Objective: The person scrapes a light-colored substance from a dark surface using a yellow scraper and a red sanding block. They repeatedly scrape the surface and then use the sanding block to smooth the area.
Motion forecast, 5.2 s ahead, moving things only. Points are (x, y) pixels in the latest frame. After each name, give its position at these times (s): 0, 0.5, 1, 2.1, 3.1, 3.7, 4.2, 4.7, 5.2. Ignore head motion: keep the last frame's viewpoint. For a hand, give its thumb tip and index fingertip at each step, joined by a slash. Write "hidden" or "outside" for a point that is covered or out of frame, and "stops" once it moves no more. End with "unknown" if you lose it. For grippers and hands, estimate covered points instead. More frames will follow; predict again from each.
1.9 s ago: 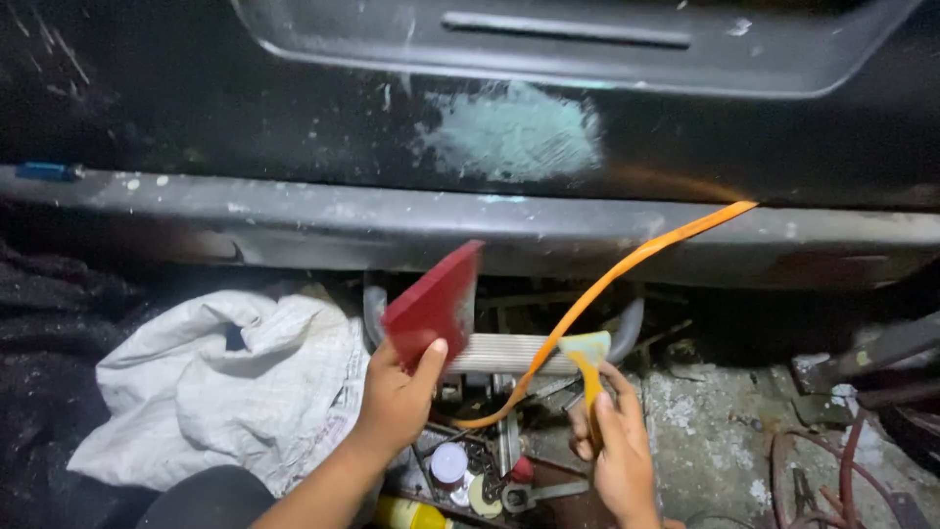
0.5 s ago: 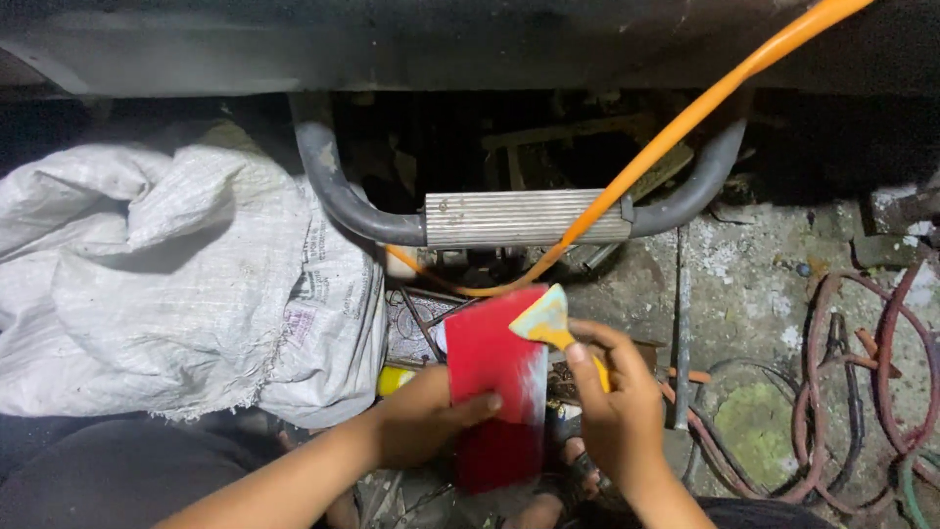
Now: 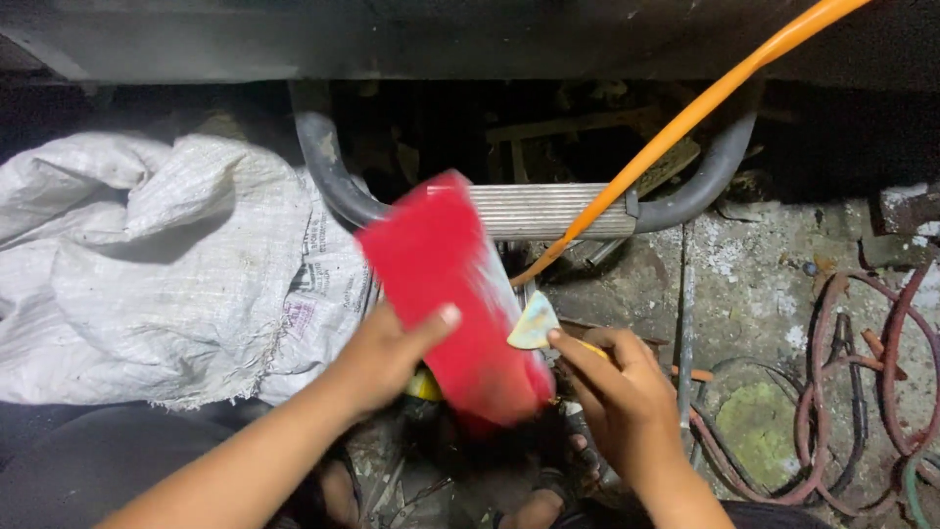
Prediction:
red rectangular putty spreader: (455, 301) (430, 285) (485, 349) (429, 261) (397, 288) (518, 365) (505, 339) (415, 307) (479, 357)
small yellow scraper: (542, 329) (552, 331) (552, 332) (516, 307) (528, 375) (554, 361) (560, 340) (532, 342) (543, 350)
left hand: (452, 312)/(464, 300) (445, 323)/(452, 301) (489, 375)/(480, 384) (441, 293)/(441, 270) (412, 332)/(425, 308) (480, 397)/(510, 338) (489, 382)/(477, 390) (436, 342)/(433, 267) (488, 377)/(491, 386)
right hand: (572, 365)/(554, 337) (579, 351)/(568, 335) (579, 347)/(567, 336) (531, 329)/(518, 282) (568, 425)/(537, 370) (577, 390)/(564, 358) (577, 393)/(577, 353) (557, 368)/(544, 346) (559, 365)/(552, 348)

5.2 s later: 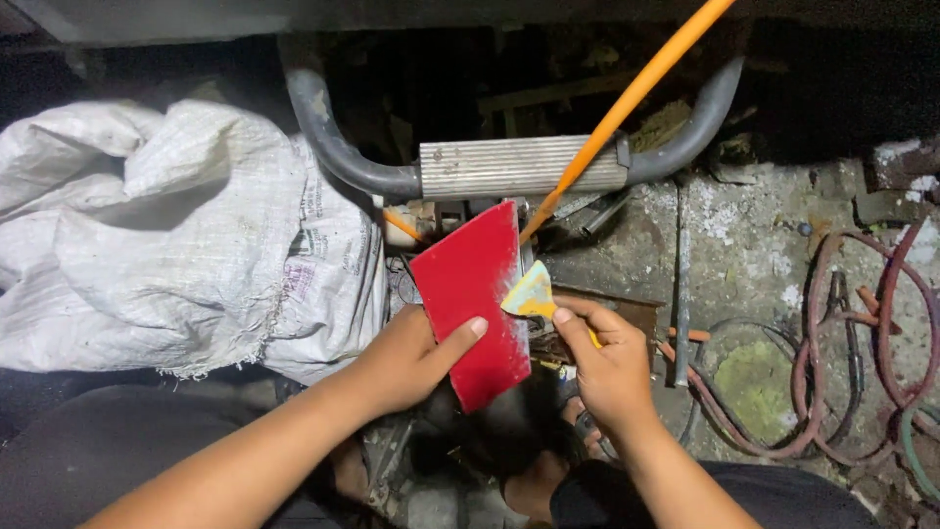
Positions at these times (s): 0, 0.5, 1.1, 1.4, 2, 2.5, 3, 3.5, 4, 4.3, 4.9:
red rectangular putty spreader: (474, 304) (459, 288) (421, 243) (479, 318) (395, 241) (513, 353) (481, 340) (358, 207) (510, 338) (503, 318) (405, 229)
small yellow scraper: (538, 300) (525, 298) (541, 306) (541, 303) (513, 305) (540, 292) (570, 309) (547, 303) (538, 292) (591, 317) (534, 311)
left hand: (483, 320)/(487, 334) (467, 299)/(481, 291) (430, 276)/(444, 252) (485, 331)/(494, 330) (424, 283)/(431, 268) (460, 351)/(517, 329) (479, 338)/(484, 346) (356, 222)/(367, 195) (489, 356)/(507, 306) (451, 345)/(497, 303) (423, 238)/(427, 237)
right hand: (553, 312)/(546, 297) (551, 337)/(538, 306) (563, 321)/(558, 306) (564, 317)/(560, 303) (554, 351)/(526, 309) (534, 373)/(539, 309) (592, 343)/(592, 303) (578, 330)/(562, 302) (549, 336)/(526, 312) (610, 353)/(586, 324) (564, 341)/(549, 318)

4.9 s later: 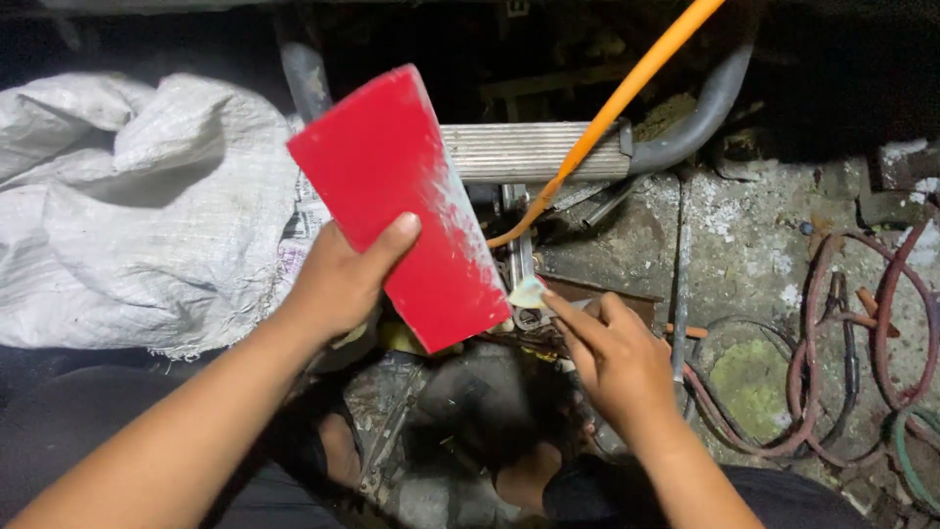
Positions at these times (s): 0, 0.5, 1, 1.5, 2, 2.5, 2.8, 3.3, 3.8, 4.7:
red rectangular putty spreader: (402, 209) (468, 262) (482, 302) (446, 271) (464, 290) (483, 288) (469, 284) (442, 239) (508, 295) (398, 216)
small yellow scraper: (533, 297) (517, 296) (551, 286) (516, 295) (519, 297) (597, 271) (533, 289) (513, 302) (537, 303) (556, 278)
left hand: (421, 219)/(425, 218) (470, 296)/(471, 296) (475, 325)/(499, 288) (453, 268)/(462, 269) (458, 311)/(493, 265) (469, 323)/(468, 318) (480, 282)/(486, 293) (444, 270)/(471, 216) (477, 334)/(506, 281) (395, 222)/(407, 220)
right hand: (563, 328)/(548, 305) (543, 319)/(528, 301) (576, 320)/(565, 292) (543, 334)/(529, 298) (543, 319)/(532, 301) (623, 309)/(620, 280) (550, 329)/(545, 295) (540, 321)/(529, 300) (565, 319)/(547, 306) (587, 317)/(576, 282)

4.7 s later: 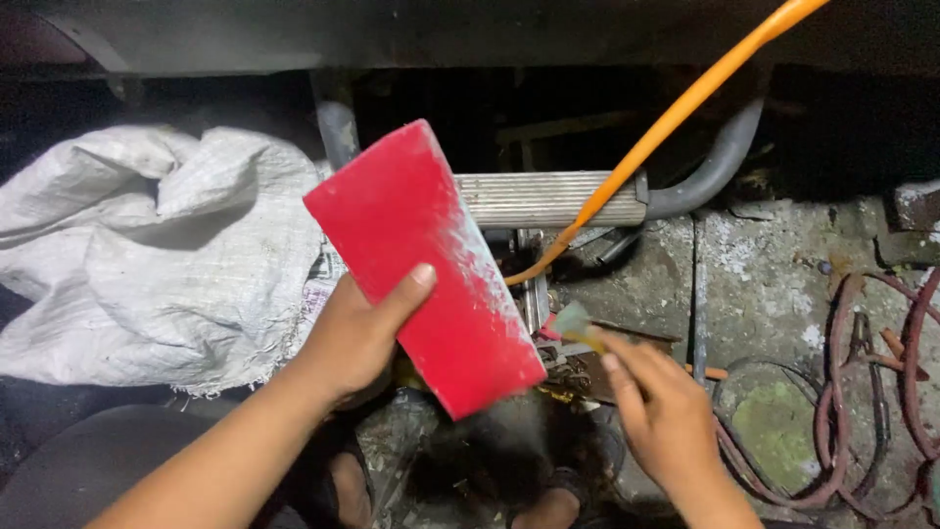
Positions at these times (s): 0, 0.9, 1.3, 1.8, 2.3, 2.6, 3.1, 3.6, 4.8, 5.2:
red rectangular putty spreader: (426, 267) (497, 379) (390, 244) (454, 314) (490, 363) (360, 232) (526, 369) (496, 355) (506, 367) (490, 344)
small yellow scraper: (577, 328) (576, 321) (574, 324) (545, 338) (549, 334) (584, 317) (547, 323) (598, 332) (583, 332) (544, 338)
left hand: (424, 273)/(433, 270) (503, 373)/(490, 395) (393, 252)/(404, 248) (459, 309)/(465, 307) (493, 346)/(499, 336) (413, 284)/(397, 253) (500, 384)/(529, 333) (499, 362)/(473, 391) (477, 391)/(499, 357) (501, 345)/(489, 377)
right hand: (608, 368)/(597, 332) (599, 364)/(598, 329) (602, 358)/(594, 332) (569, 361)/(557, 346) (578, 368)/(567, 337) (616, 343)/(606, 321) (566, 370)/(544, 347) (619, 370)/(609, 342) (613, 370)/(595, 345) (563, 385)/(557, 348)

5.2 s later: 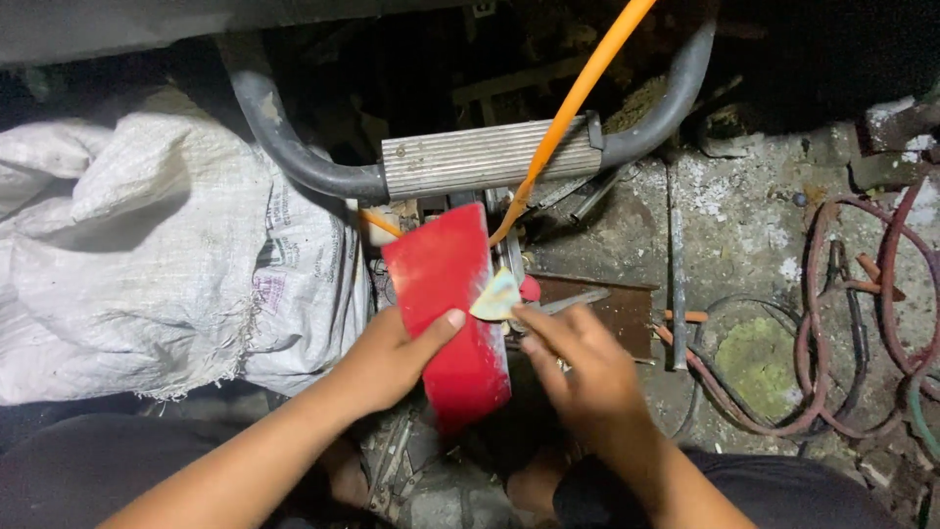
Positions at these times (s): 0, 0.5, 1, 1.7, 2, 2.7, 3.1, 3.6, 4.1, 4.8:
red rectangular putty spreader: (448, 314) (369, 239) (452, 307) (300, 187) (345, 214) (467, 359) (315, 199) (431, 289) (428, 289) (396, 254)
small yellow scraper: (504, 301) (517, 296) (553, 303) (505, 323) (534, 288) (572, 255) (526, 298) (519, 288) (499, 300) (524, 298)
left hand: (458, 314)/(451, 347) (393, 268)/(401, 253) (416, 340)/(439, 298) (304, 203)/(307, 177) (346, 225)/(358, 207) (469, 350)/(483, 348) (320, 218)/(323, 191) (438, 297)/(447, 287) (435, 296)/(446, 274) (413, 276)/(415, 260)
right hand: (527, 347)/(518, 310) (550, 318)/(533, 300) (584, 337)/(574, 308) (531, 346)/(519, 326) (565, 308)/(560, 312) (592, 300)/(587, 266) (563, 326)/(552, 304) (550, 307)/(538, 298) (530, 334)/(518, 301) (547, 315)/(541, 300)

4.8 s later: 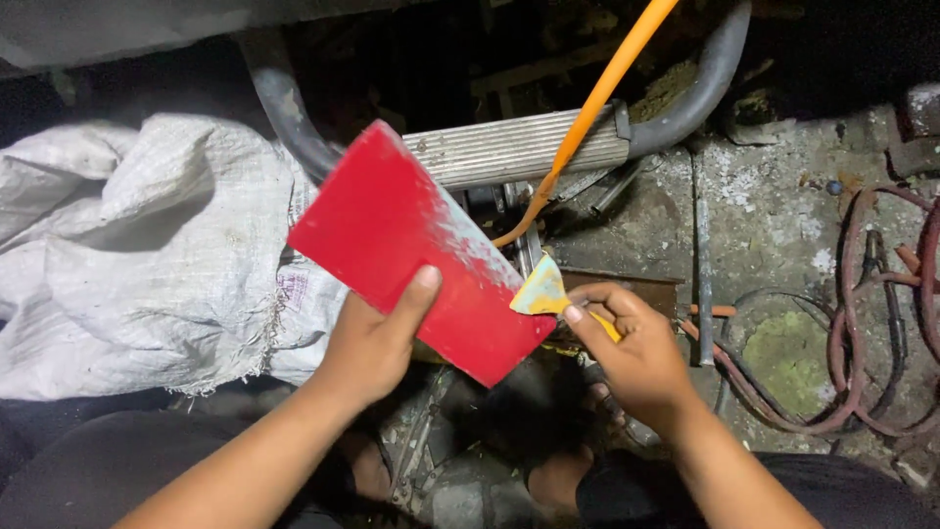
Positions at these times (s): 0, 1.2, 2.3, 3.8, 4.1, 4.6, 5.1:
red rectangular putty spreader: (419, 253) (361, 219) (478, 313) (452, 274) (358, 209) (503, 324) (478, 304)
small yellow scraper: (548, 295) (543, 299) (579, 270) (518, 249) (531, 294) (543, 308) (629, 252)
left hand: (437, 274)/(438, 258) (380, 245)/(381, 218) (486, 319)/(466, 351) (472, 281)/(474, 292) (367, 225)/(374, 206) (470, 347)/(502, 285) (473, 312)/(476, 285)
right hand: (572, 313)/(565, 297) (576, 324)/(562, 302) (604, 310)/(591, 273) (548, 297)/(533, 259) (568, 333)/(545, 297) (560, 319)/(542, 300) (648, 300)/(646, 270)

